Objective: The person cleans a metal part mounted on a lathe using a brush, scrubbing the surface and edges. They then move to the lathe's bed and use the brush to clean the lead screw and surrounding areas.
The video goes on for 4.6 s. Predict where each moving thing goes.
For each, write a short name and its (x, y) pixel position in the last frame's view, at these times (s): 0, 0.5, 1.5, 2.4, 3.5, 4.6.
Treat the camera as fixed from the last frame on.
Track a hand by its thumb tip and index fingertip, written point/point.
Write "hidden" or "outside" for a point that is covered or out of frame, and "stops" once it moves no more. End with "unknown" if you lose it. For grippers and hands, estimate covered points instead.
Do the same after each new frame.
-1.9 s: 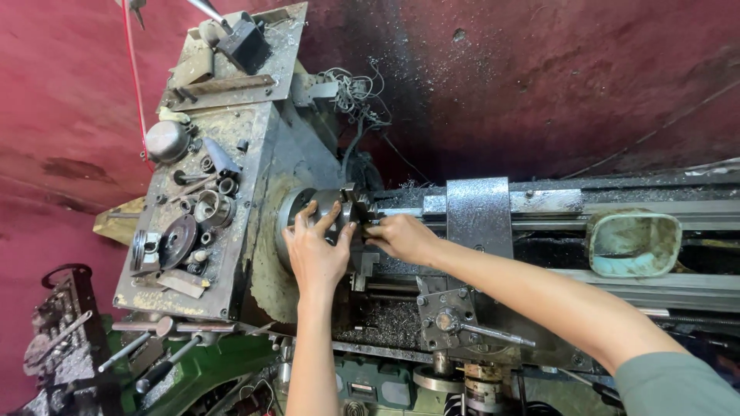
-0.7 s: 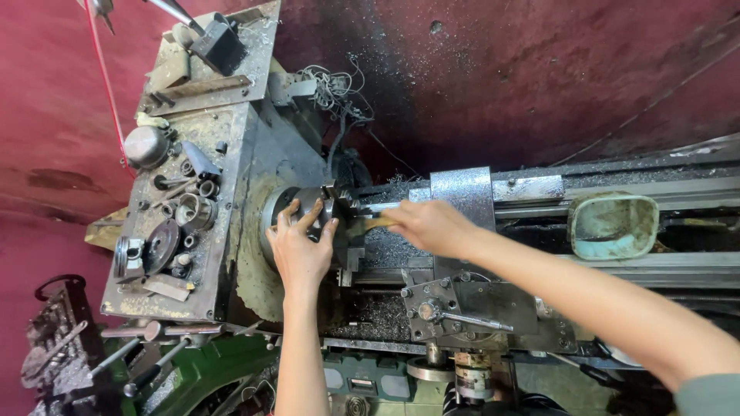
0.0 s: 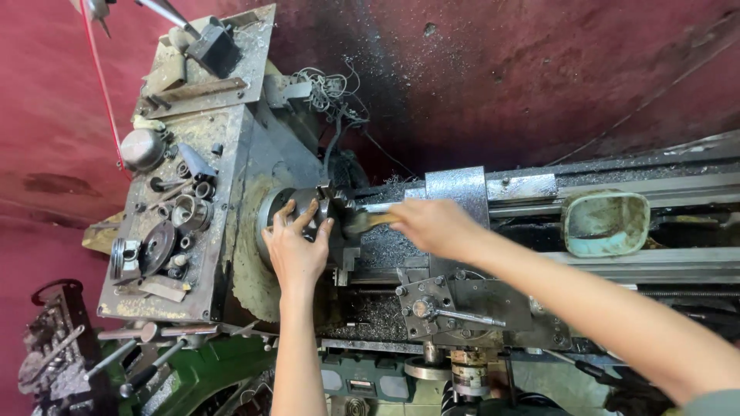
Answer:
wooden paintbrush with red-tipped handle: (386, 217) (384, 217) (380, 223) (492, 203) (676, 253) (641, 248)
left hand: (331, 224)/(315, 203) (330, 226)/(316, 204) (332, 224)/(316, 203) (328, 222)/(316, 204) (436, 264)/(423, 230) (633, 317)/(629, 290)
right hand: (394, 224)/(387, 214) (395, 223)/(388, 212) (390, 228)/(379, 217) (508, 213)/(502, 197) (695, 261)/(687, 249) (660, 264)/(644, 248)

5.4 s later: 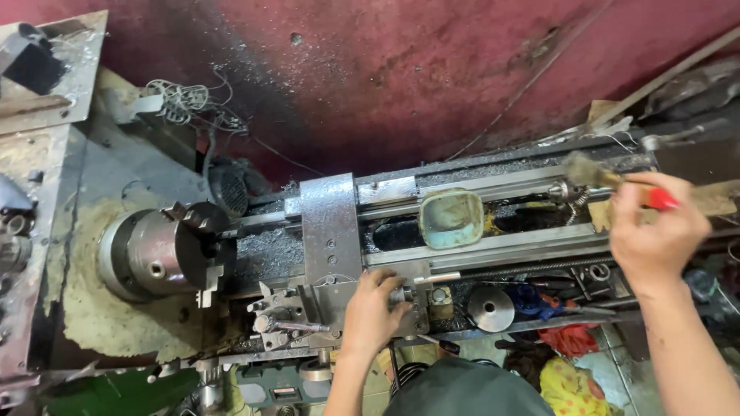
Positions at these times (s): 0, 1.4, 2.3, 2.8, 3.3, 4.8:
wooden paintbrush with red-tipped handle: (619, 183) (617, 190) (611, 243) (629, 180) (668, 195) hidden
right hand: (637, 181)/(635, 179) (627, 186)/(630, 189) (625, 237)/(630, 238) (651, 174)/(645, 174) (687, 189)/(686, 188) unknown

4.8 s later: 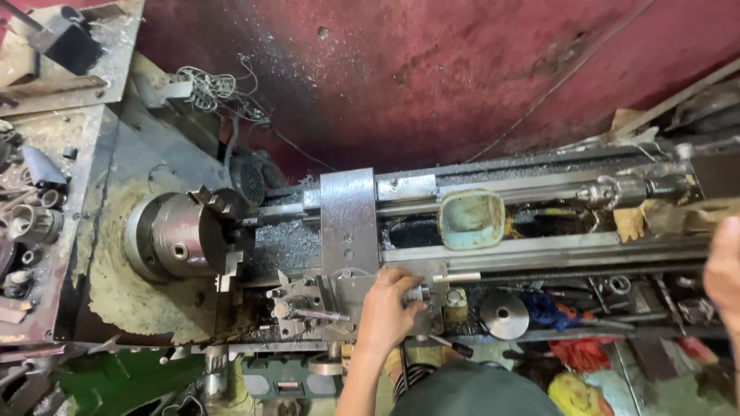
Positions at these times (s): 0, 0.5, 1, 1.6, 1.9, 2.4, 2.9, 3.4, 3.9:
wooden paintbrush with red-tipped handle: hidden (697, 240) (703, 187) (690, 217) (697, 205) (671, 240) (709, 191) (697, 221) (636, 218)

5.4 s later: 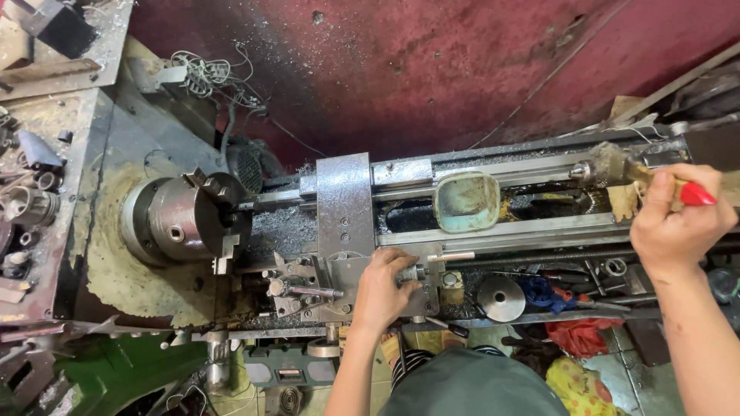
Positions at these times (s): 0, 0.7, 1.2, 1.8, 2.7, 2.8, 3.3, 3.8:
wooden paintbrush with red-tipped handle: (647, 177) (642, 183) (654, 173) (659, 160) (643, 209) (646, 216) (675, 207) (699, 197)
steel drill chuck: (599, 170) (599, 170) (599, 170) (599, 170) (599, 170) (599, 170) (599, 170) (614, 167)
left hand: (419, 284)/(416, 259) (420, 284)/(414, 259) (420, 283)/(415, 258) (421, 284)/(416, 259) (419, 283)/(416, 259) (418, 282)/(416, 258) (508, 201)/(496, 165) (615, 164)/(571, 156)
right hand: (666, 171)/(669, 177) (660, 173)/(665, 178) (671, 162)/(673, 169) (672, 153)/(676, 160) (666, 204)/(666, 207) (664, 205)/(663, 210) (695, 202)/(687, 200) outside/(716, 196)

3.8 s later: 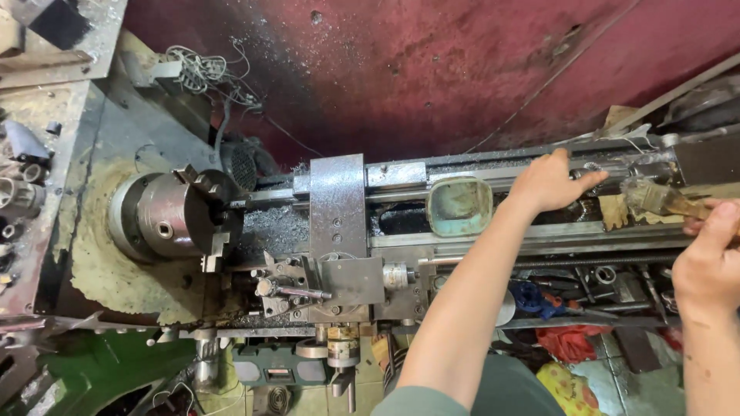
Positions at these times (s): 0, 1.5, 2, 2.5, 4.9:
wooden paintbrush with red-tipped handle: (688, 208) hidden (681, 173) (674, 167) (689, 170)
left hand: (607, 173)/(564, 163) (595, 196)/(591, 167) (598, 197)/(593, 158) (604, 197)/(589, 159) (598, 205)/(593, 158)

